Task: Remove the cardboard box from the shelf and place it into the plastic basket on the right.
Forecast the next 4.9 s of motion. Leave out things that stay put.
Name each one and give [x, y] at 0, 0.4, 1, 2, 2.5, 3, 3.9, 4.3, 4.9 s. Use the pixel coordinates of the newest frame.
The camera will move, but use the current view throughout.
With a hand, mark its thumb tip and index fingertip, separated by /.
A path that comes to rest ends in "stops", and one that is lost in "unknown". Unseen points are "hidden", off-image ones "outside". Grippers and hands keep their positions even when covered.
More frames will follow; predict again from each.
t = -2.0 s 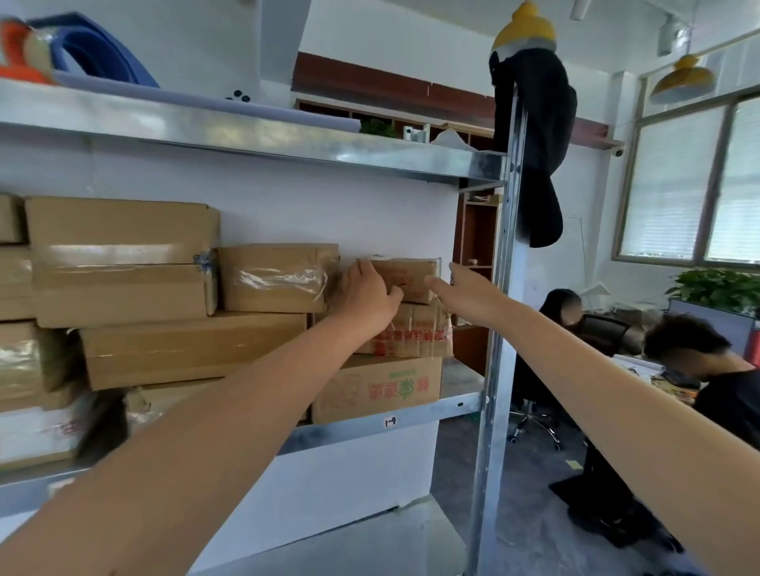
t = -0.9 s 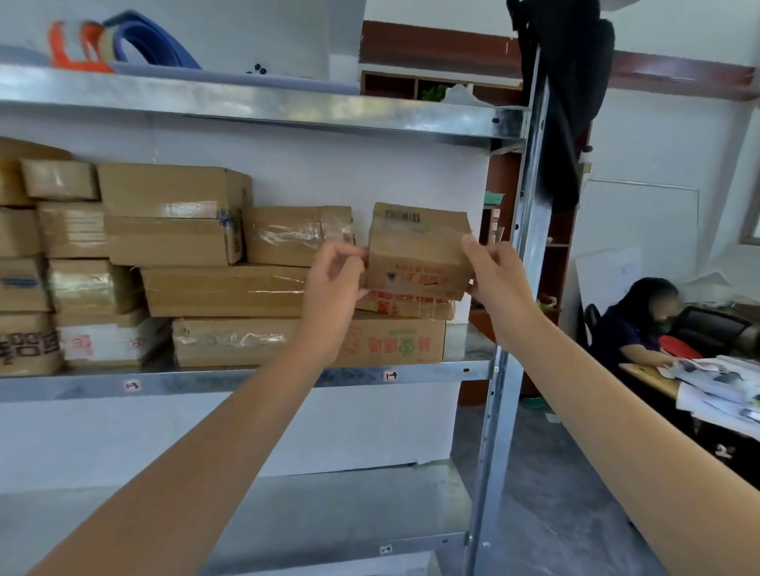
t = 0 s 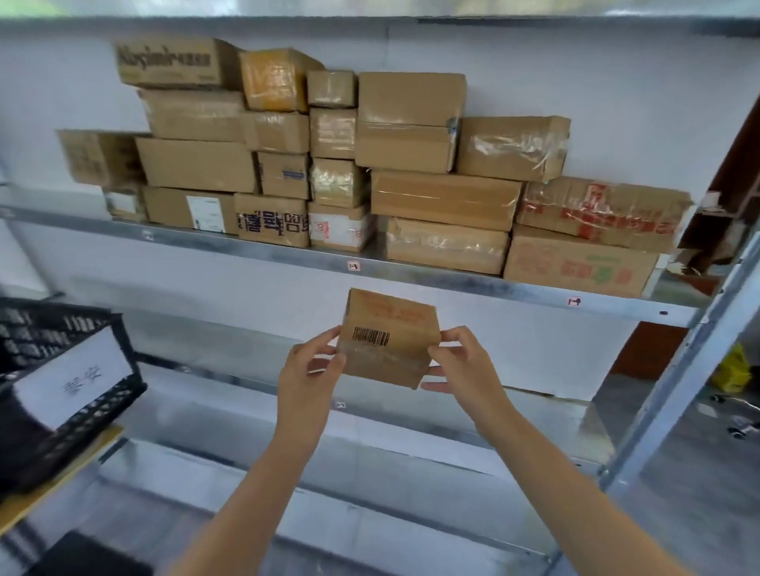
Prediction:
small cardboard box with pink note: [388, 338] [303, 387] [226, 343] outside outside outside outside outside outside
left hand: [339, 353]/[341, 331] [238, 387]/[246, 398] [183, 342]/[181, 357] outside outside outside outside outside outside
right hand: [433, 341]/[433, 342] [356, 355]/[348, 387] [254, 324]/[267, 337] outside/[12, 313] outside outside outside outside outside

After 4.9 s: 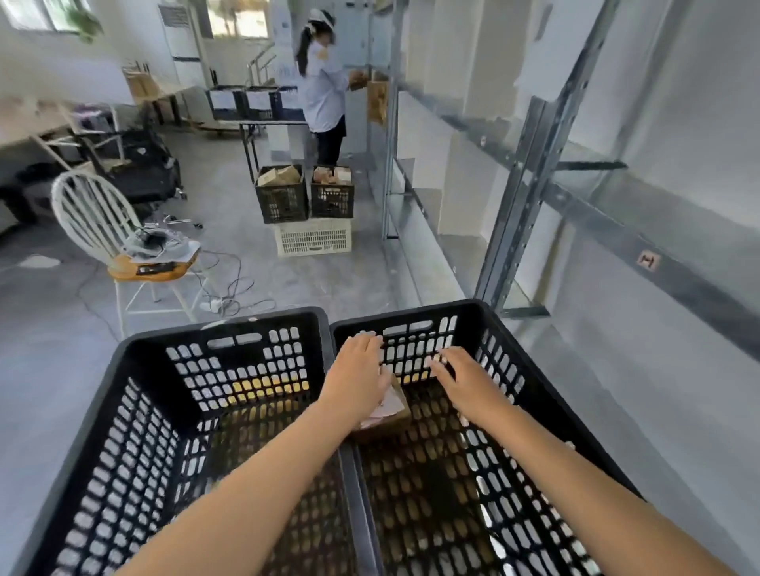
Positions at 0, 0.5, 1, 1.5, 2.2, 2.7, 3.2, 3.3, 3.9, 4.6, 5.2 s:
left hand: [387, 359]/[379, 326] [474, 435]/[476, 371] unknown
right hand: [431, 360]/[436, 348] [531, 475]/[556, 432] unknown

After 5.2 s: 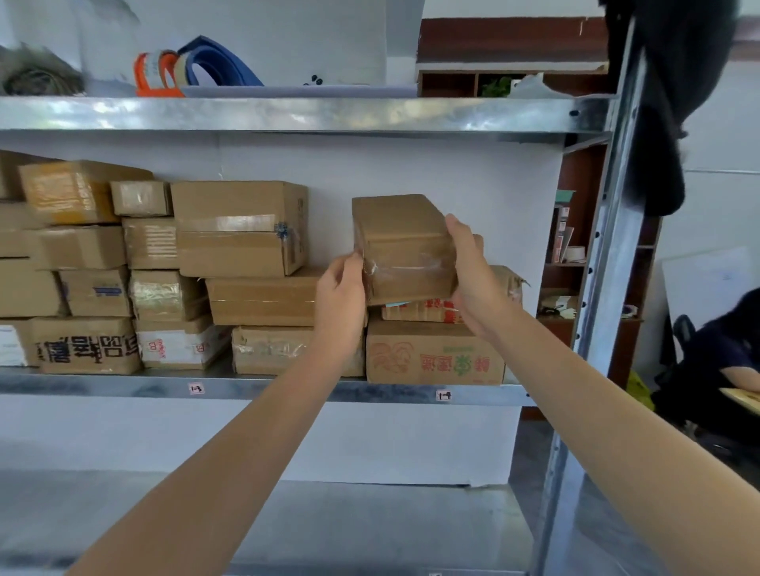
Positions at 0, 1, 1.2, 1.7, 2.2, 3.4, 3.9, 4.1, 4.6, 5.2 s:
clear-taped cardboard box with blue note: [404, 249] [305, 401] [232, 431] outside outside outside outside outside outside outside
left hand: [355, 255]/[375, 258] [257, 414]/[265, 416] [162, 454]/[175, 448] outside outside outside outside outside outside outside
right hand: [446, 216]/[439, 234] [349, 393]/[322, 398] [280, 420]/[258, 426] [67, 482]/[35, 495] outside outside outside outside outside outside

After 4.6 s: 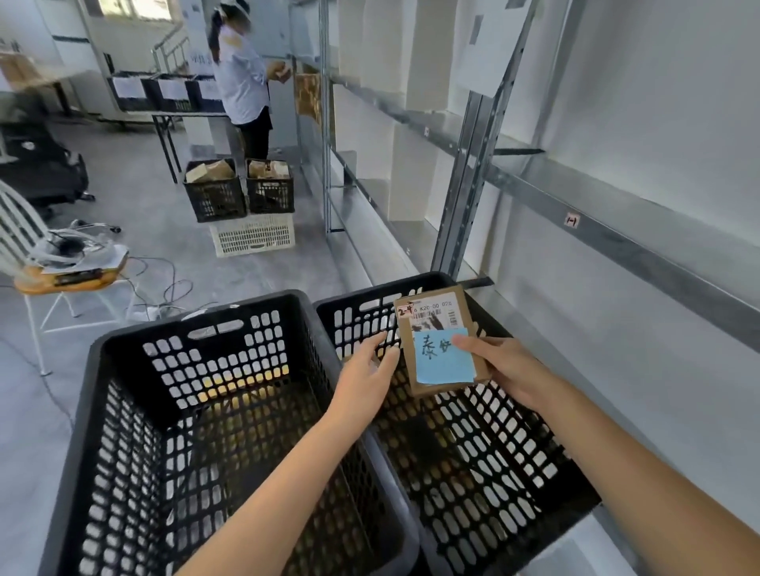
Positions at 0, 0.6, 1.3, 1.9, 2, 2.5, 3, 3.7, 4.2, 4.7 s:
clear-taped cardboard box with blue note: [441, 341] [423, 331] [407, 361] stops
left hand: [394, 347]/[384, 328] [407, 333]/[393, 321] [381, 368]/[360, 356] [383, 366]/[370, 348] [387, 366]/[373, 346] [415, 340]/[405, 315] [515, 412]/[512, 351] unknown
right hand: [455, 343]/[451, 340] [431, 331]/[431, 336] [414, 355]/[412, 360] [416, 359]/[416, 360] [422, 359]/[421, 359] [458, 330]/[458, 306] [573, 433]/[590, 383] unknown

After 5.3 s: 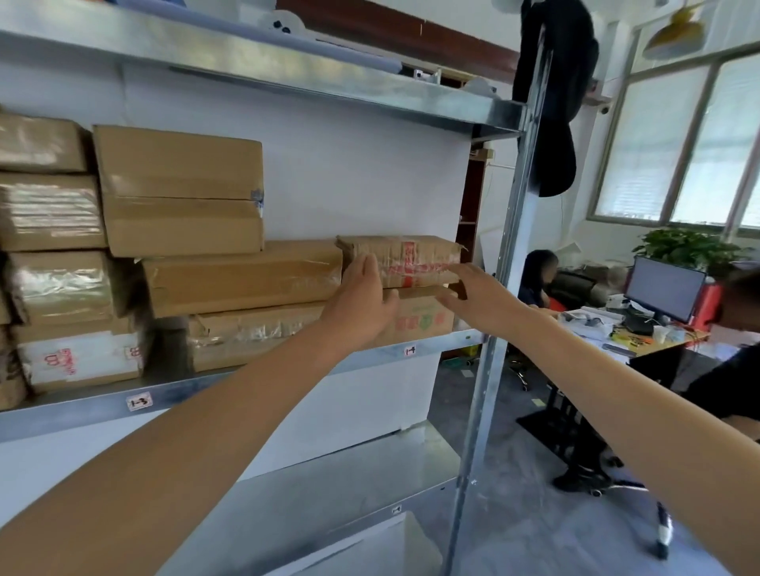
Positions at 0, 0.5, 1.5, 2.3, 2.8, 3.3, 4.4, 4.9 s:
red-taped cardboard box with yellow note: [403, 261] [402, 260] [445, 262] [339, 435] outside hidden hidden hidden
left hand: [394, 288]/[374, 264] [384, 266]/[341, 247] [411, 272]/[401, 285] outside/[236, 557] unknown
right hand: [437, 294]/[445, 265] [439, 253]/[447, 254] [499, 262]/[508, 264] [457, 352]/[416, 371] outside outside unknown

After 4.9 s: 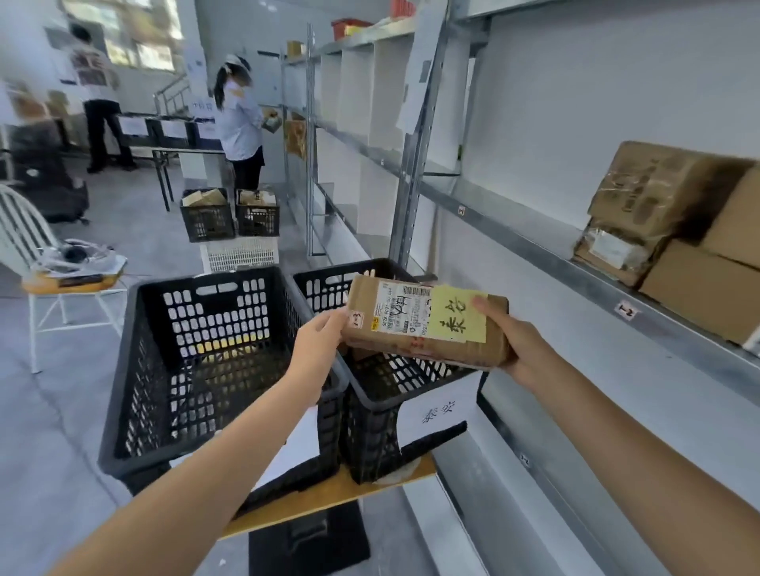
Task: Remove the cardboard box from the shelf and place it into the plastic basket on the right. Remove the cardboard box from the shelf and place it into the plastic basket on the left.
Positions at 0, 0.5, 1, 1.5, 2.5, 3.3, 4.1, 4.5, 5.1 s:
red-taped cardboard box with yellow note: [426, 322] [404, 298] [386, 314] [374, 331] [365, 345] [361, 350] [361, 350] [361, 350] hidden
left hand: [344, 311]/[358, 312] [347, 292]/[354, 292] [356, 301]/[349, 297] [335, 321]/[320, 329] [335, 328]/[329, 324] [358, 286]/[350, 270] [512, 306]/[520, 270] [726, 416]/[735, 354] unknown
right hand: [471, 303]/[465, 313] [421, 288]/[427, 301] [388, 313]/[391, 325] [389, 327]/[391, 339] [378, 342]/[388, 352] [385, 273]/[392, 258] [546, 324]/[581, 294] outside unknown

